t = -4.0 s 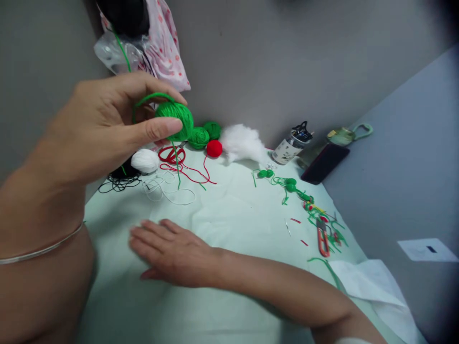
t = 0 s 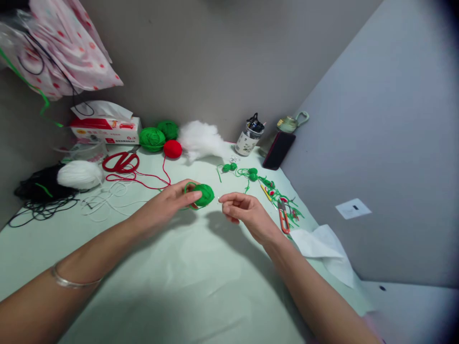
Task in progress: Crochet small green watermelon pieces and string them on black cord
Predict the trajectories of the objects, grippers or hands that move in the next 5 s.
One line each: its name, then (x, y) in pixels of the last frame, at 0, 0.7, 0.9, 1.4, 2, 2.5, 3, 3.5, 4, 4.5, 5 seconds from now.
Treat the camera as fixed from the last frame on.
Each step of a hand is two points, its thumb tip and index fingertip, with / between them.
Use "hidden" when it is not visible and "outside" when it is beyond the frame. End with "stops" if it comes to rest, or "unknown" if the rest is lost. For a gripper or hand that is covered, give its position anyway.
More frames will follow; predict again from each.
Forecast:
small green yarn ball: (204, 195) (188, 176) (187, 190) (197, 186) stops
metal yarn needle: hidden hidden (220, 200) (218, 205) (213, 210) (226, 205) (215, 214) (216, 215) (216, 214) stops
left hand: (202, 193)/(204, 194) (187, 178)/(183, 179) (185, 195)/(191, 184) (217, 215)/(207, 215) (210, 200)/(215, 196) (210, 213)/(221, 210) (210, 219)/(222, 202) (208, 220)/(221, 203) stops
right hand: (224, 209)/(221, 204) (212, 212)/(213, 216) (220, 205)/(220, 208) (218, 209)/(219, 213) (214, 213)/(215, 216) (225, 205)/(226, 205) (215, 216)/(208, 221) (217, 217)/(211, 219) (217, 215)/(213, 223) stops

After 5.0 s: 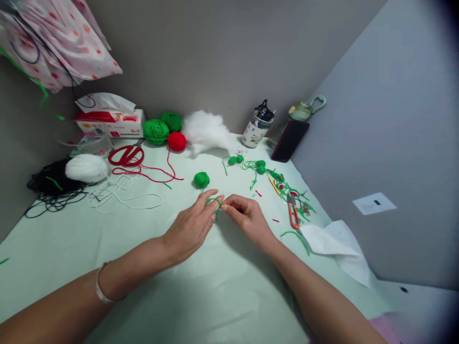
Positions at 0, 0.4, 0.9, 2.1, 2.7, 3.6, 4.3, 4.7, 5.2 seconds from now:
left hand: (213, 214)/(225, 200) (216, 214)/(228, 206) (213, 209)/(224, 197) (212, 215)/(224, 198) (214, 214)/(223, 207) (214, 199)/(217, 190) (210, 198)/(210, 219) (203, 193)/(202, 209) (215, 201)/(225, 206)
right hand: (221, 208)/(221, 215) (222, 209)/(219, 213) (222, 211)/(219, 216) (221, 210)/(220, 218) (225, 206)/(223, 211) (217, 207)/(216, 204) (217, 209)/(218, 214) (219, 210)/(221, 216) (216, 213)/(217, 217)

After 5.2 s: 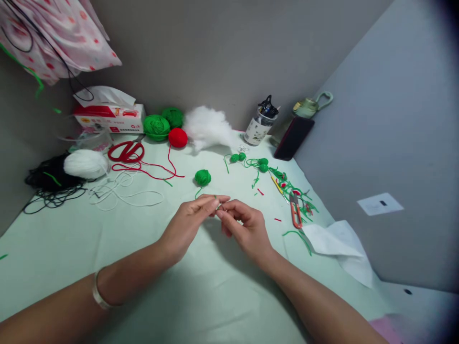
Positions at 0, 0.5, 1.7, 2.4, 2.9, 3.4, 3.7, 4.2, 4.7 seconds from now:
left hand: (217, 199)/(228, 205) (214, 208)/(226, 196) (213, 214)/(232, 199) (212, 214)/(230, 200) (210, 213)/(228, 201) (216, 206)/(218, 205) (218, 206)/(216, 209) (213, 207)/(209, 211) (208, 202)/(205, 207)

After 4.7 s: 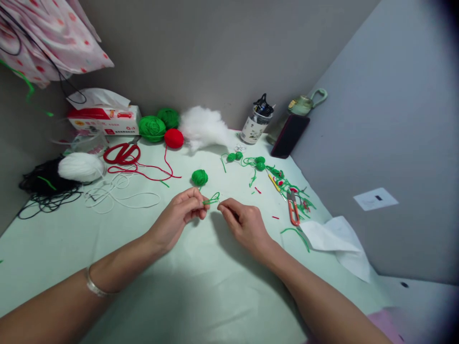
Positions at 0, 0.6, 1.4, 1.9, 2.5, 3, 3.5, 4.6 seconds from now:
orange thread snips: (293, 208) (293, 208) (293, 208) (293, 208) (295, 210) (295, 211) (308, 202) (303, 190)
metal yarn needle: (217, 204) (216, 208) (217, 211) (216, 209) (174, 148) (162, 135) (163, 134) (164, 138)
left hand: (204, 201)/(201, 207) (214, 203)/(212, 207) (201, 195)/(204, 190) (215, 205)/(217, 210) (175, 158)/(176, 161) (159, 146)/(161, 147) (161, 147)/(163, 150) (163, 147)/(163, 149)
right hand: (223, 209)/(219, 214) (221, 212)/(216, 217) (222, 208)/(218, 213) (213, 215)/(211, 212) (263, 203)/(260, 204) (298, 202)/(297, 205) (304, 193)/(301, 198) (302, 189)/(296, 180)

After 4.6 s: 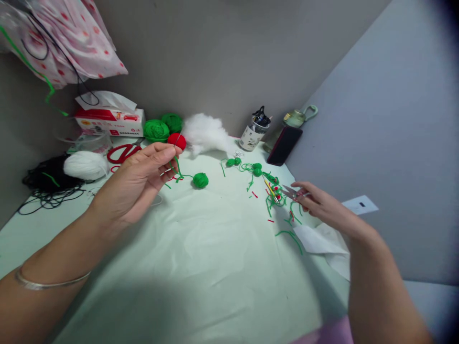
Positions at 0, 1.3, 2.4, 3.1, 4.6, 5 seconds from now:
orange thread snips: (296, 195) (228, 183) (190, 180) (232, 229) stops
metal yarn needle: (176, 141) (178, 144) (180, 141) (221, 205) (271, 183) hidden
cut strand of green yarn: hidden hidden (178, 171) (215, 220) (258, 214) (272, 196)
left hand: (175, 150)/(175, 152) (176, 151)/(176, 153) (174, 150)/(177, 154) (224, 209)/(221, 216) (230, 241)/(230, 249) (229, 237)/(230, 246)
right hand: (295, 194)/(290, 186) (224, 193)/(219, 191) (189, 185)/(198, 185) (223, 206)/(221, 206) (272, 180)/(270, 182) (280, 188)/(274, 185)

